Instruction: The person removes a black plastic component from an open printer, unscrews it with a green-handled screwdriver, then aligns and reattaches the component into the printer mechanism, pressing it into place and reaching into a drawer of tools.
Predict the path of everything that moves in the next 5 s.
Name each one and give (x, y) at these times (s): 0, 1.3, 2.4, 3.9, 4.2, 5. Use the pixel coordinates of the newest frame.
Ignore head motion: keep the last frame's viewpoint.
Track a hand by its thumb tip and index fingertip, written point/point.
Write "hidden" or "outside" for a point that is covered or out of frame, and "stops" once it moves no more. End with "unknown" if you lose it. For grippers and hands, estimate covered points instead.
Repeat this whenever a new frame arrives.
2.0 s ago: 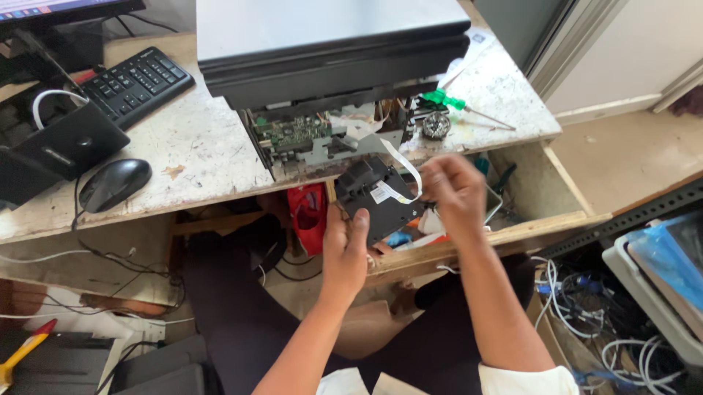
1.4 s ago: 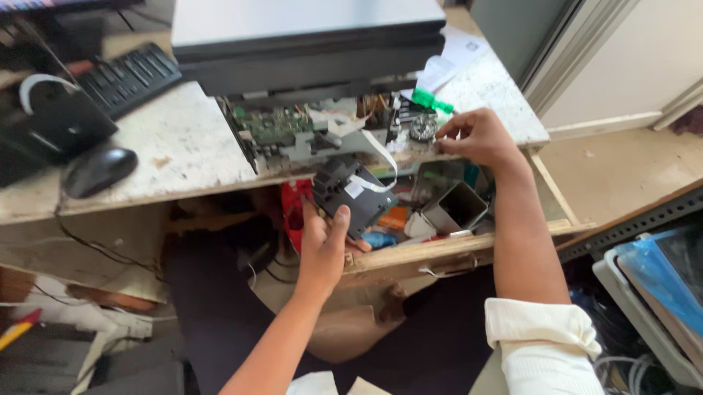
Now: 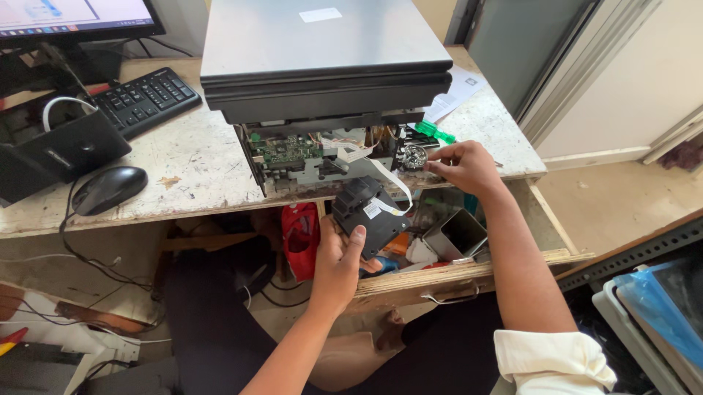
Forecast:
left hand: (360, 227)/(355, 221) (359, 228)/(355, 225) (353, 230)/(349, 226) (349, 227)/(343, 214) stops
right hand: (426, 166)/(429, 160) (449, 167)/(447, 162) (421, 219)/(417, 214) (385, 215)/(381, 207) (387, 215)/(383, 205) (390, 208)/(385, 201)

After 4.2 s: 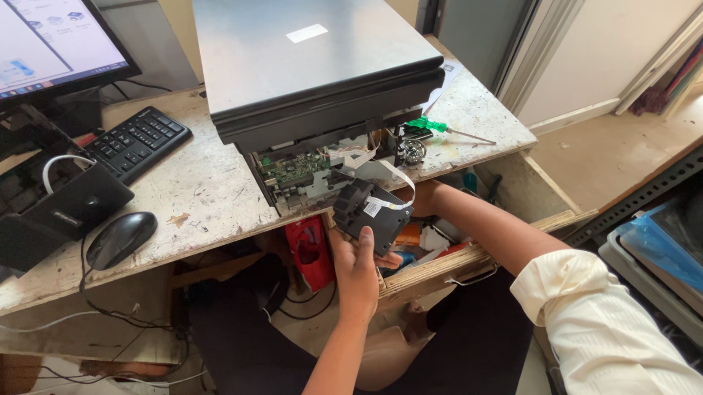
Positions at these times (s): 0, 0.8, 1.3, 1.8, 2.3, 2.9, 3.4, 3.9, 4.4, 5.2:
left hand: (366, 229)/(356, 217) (366, 229)/(360, 220) (364, 228)/(363, 225) (365, 231)/(361, 225) (366, 227)/(365, 227) (366, 230)/(365, 233) (368, 232)/(363, 229) (367, 231)/(362, 228) (367, 232)/(363, 230) (369, 231)/(360, 225)
right hand: (392, 210)/(386, 201) (394, 203)/(388, 198) (398, 195)/(386, 188) (382, 206)/(367, 190) (420, 218)/(424, 219) (432, 214)/(429, 213) (426, 241)/(418, 220) (426, 235)/(424, 222) (427, 242)/(422, 220) (425, 234)/(421, 213)

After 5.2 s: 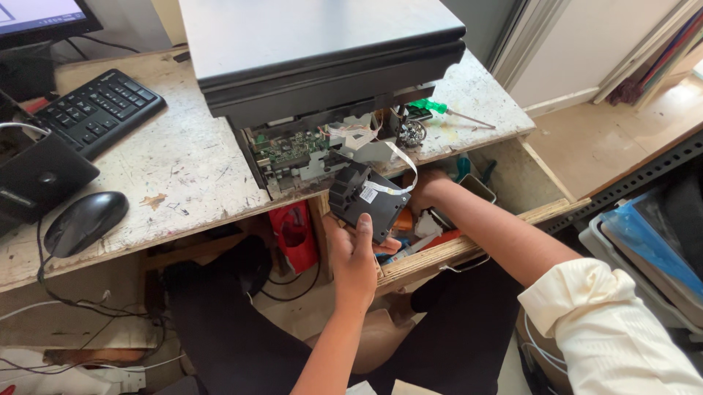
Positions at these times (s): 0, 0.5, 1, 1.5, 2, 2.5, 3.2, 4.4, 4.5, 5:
green-handled screwdriver: (439, 108) (439, 108) (439, 108) (439, 108) (439, 108) (439, 108) (508, 147) (465, 165) (468, 170) (468, 198)
right hand: (416, 219)/(413, 198) (413, 215)/(406, 200) (418, 216)/(415, 207) (401, 229)/(395, 221) (413, 229)/(406, 222) (445, 116)/(435, 92) (482, 157)/(570, 120) (441, 186)/(515, 130) (439, 189)/(520, 134) (431, 206)/(518, 176)

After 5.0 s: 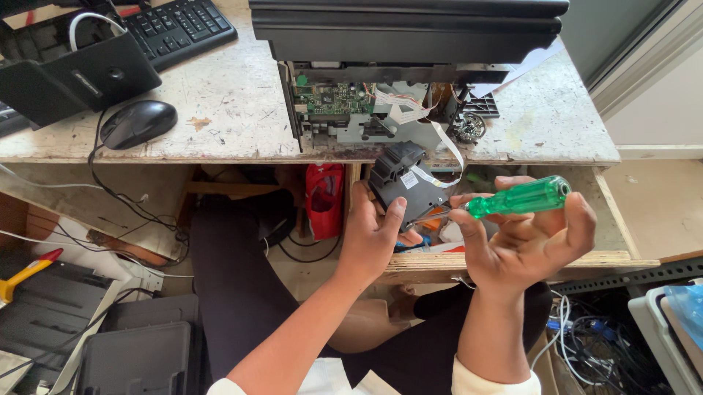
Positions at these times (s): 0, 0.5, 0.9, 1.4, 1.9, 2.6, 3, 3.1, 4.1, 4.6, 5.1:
green-handled screwdriver: (500, 203) (508, 198) (502, 211) (483, 231) (488, 230) (495, 214) (491, 211) (494, 209) (513, 177) stops
left hand: (401, 199)/(387, 193) (401, 199)/(387, 195) (400, 197)/(389, 193) (399, 196)/(388, 195) (399, 197)/(387, 196) (406, 208)/(389, 194) (404, 219)/(389, 189) stops
right hand: (461, 207)/(572, 201) (468, 203)/(585, 201) (465, 209)/(580, 221) (444, 227)/(542, 258) (446, 227)/(552, 253) (456, 214)/(560, 224) (453, 211)/(562, 218) (457, 209)/(568, 214) (475, 186)/(581, 164) (474, 188)/(582, 166) (481, 186)/(589, 166)

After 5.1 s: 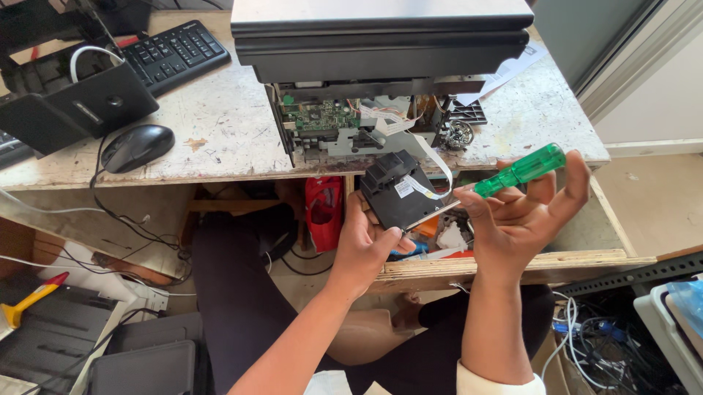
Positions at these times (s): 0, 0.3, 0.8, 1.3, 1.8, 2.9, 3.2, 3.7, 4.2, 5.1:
green-handled screwdriver: (502, 180) (501, 179) (500, 178) (497, 189) (466, 223) (456, 231) (475, 213) (472, 203) (466, 215) (453, 234)
right hand: (468, 191)/(569, 166) (467, 191)/(567, 165) (464, 190)/(565, 162) (461, 198)/(565, 179) (442, 230)/(521, 225) (430, 236)/(455, 214) (435, 223)/(480, 202) (458, 220)/(522, 199) (444, 224)/(504, 197) (437, 239)/(477, 227)

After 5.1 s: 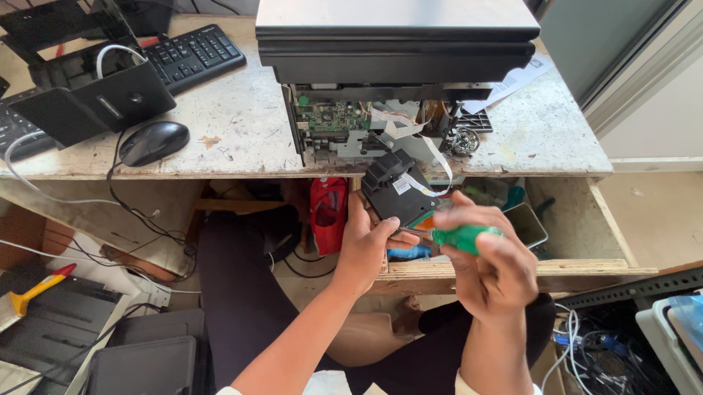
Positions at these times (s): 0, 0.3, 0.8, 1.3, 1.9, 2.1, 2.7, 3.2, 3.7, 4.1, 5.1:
green-handled screwdriver: (457, 237) (447, 247) (445, 255) (453, 251) (454, 251) (447, 248) (453, 239) (435, 250) (459, 235) (451, 240) (435, 251)
left hand: (394, 220)/(382, 193) (394, 219)/(381, 192) (393, 219)/(381, 190) (395, 219)/(380, 189) (392, 221)/(379, 188) (388, 212)/(380, 188) (386, 205)/(376, 194) stops
right hand: (441, 242)/(480, 230) (434, 253)/(460, 245) (438, 277)/(461, 255) (437, 258)/(470, 252) (445, 259)/(473, 255) (453, 257)/(462, 239) (457, 250)/(477, 226) (453, 269)/(457, 255) (504, 270)/(489, 232) (536, 271)/(471, 271) (437, 249)/(450, 247)

